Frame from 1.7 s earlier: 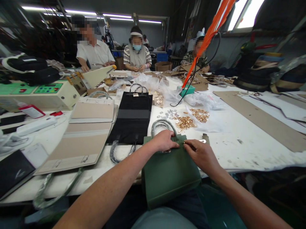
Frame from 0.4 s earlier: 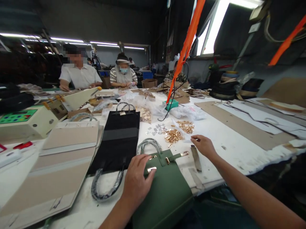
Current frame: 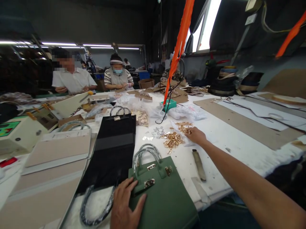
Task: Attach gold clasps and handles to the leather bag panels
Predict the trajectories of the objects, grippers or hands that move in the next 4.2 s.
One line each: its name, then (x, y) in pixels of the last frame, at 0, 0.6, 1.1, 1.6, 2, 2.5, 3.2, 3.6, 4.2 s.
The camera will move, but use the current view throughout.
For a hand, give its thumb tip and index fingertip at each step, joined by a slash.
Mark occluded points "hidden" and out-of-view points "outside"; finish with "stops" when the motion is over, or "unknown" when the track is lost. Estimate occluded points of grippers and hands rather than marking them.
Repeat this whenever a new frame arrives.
green leather bag panel with beige lining: (162, 196) (162, 200) (159, 216) (160, 222) (156, 225) (158, 225) (162, 215) (162, 213) (162, 213)
small gold clasp piece: hidden (193, 133) (184, 161) (183, 160) (180, 169) (162, 192) (164, 183) (161, 184) (160, 183)
left hand: (141, 194)/(136, 183) (136, 193)/(136, 187) (132, 197)/(132, 187) (126, 197)/(124, 187) (127, 207)/(125, 191) (136, 202)/(143, 199) (136, 192)/(147, 185) (138, 193)/(150, 188) (140, 193)/(150, 190)
right hand: (186, 134)/(186, 131) (193, 134)/(192, 133) (183, 160)/(181, 157) (184, 166)/(182, 161) (178, 174)/(179, 173) (164, 193)/(163, 188) (164, 183)/(166, 182) (162, 183)/(165, 184) (161, 182)/(164, 185)

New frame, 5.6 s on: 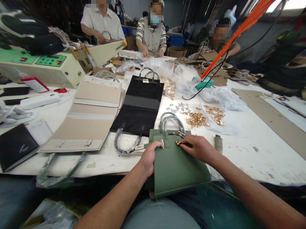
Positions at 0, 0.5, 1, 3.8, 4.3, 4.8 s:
green leather bag panel with beige lining: (178, 162) (178, 162) (178, 162) (84, 115) (88, 116) (88, 116)
green leather bag panel with beige lining: hidden hidden hidden (161, 151) (173, 152) (177, 157)
right hand: (181, 145)/(181, 148) (181, 146)/(181, 149) (179, 147)/(176, 146) (114, 74)/(112, 75) (196, 118)/(195, 115) (196, 130)/(196, 130)

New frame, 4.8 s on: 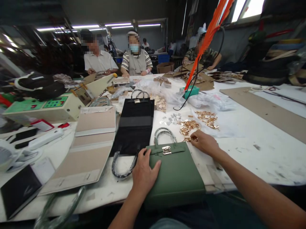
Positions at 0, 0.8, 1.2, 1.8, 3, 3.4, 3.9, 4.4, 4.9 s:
green leather bag panel with beige lining: (173, 173) (171, 178) (165, 187) (161, 185) (160, 188) (159, 188) (165, 184) (173, 184) (174, 180)
small gold clasp piece: (191, 138) (190, 147) (157, 159) (155, 154) (150, 159) (150, 160) (152, 158) stops
left hand: (156, 160)/(150, 150) (150, 154)/(149, 151) (145, 154)/(148, 153) (145, 153)/(148, 155) (142, 157)/(146, 154) (141, 157)/(146, 154) (143, 155)/(144, 150) (170, 164)/(173, 154) (172, 155)/(171, 154)
right hand: (191, 140)/(191, 139) (193, 148)/(195, 147) (155, 160)/(159, 158) (153, 156)/(156, 150) (148, 160)/(152, 161) (148, 158)/(151, 159) (161, 156)/(163, 157) (196, 147)/(198, 146) (198, 149)/(197, 146)

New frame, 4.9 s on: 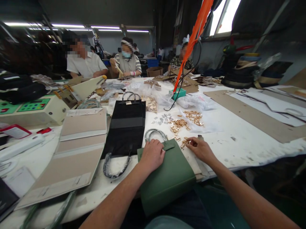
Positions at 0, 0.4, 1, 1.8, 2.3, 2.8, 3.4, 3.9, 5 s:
small gold clasp piece: (186, 142) (172, 152) (173, 141) (172, 147) (172, 146) (171, 147) hidden hidden hidden
small gold clasp piece: hidden hidden hidden hidden hidden (199, 122) (190, 130) (163, 153) (169, 151)
left hand: (164, 151)/(163, 150) (167, 147)/(166, 141) (167, 150)/(163, 142) (170, 150)/(165, 145) (168, 149)/(163, 146) (150, 156)/(147, 144) (150, 155)/(150, 150) (144, 150)/(138, 146) (152, 153)/(159, 153)
right hand: (187, 144)/(186, 142) (172, 154)/(170, 150) (172, 141)/(171, 142) (173, 148)/(173, 149) (173, 147)/(172, 147) (200, 124)/(199, 122) (191, 135)/(190, 134) (165, 153)/(164, 150) (170, 150)/(168, 152)

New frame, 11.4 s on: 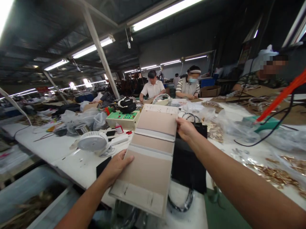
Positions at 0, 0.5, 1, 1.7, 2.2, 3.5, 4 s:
green leather bag panel with beige lining: (225, 213) (225, 213) outside outside outside outside outside
small gold clasp piece: hidden hidden hidden outside outside (233, 207) (230, 205)
left hand: (136, 158)/(136, 152) (182, 189)/(178, 175) (232, 215)/(204, 185) (238, 203)/(226, 191) (225, 193)/(221, 190) (217, 195)/(222, 204) (218, 195)/(223, 204)
right hand: (178, 119)/(175, 117) (246, 183)/(241, 177) outside/(298, 225) outside outside (230, 207)/(236, 214) (229, 206)/(234, 211)

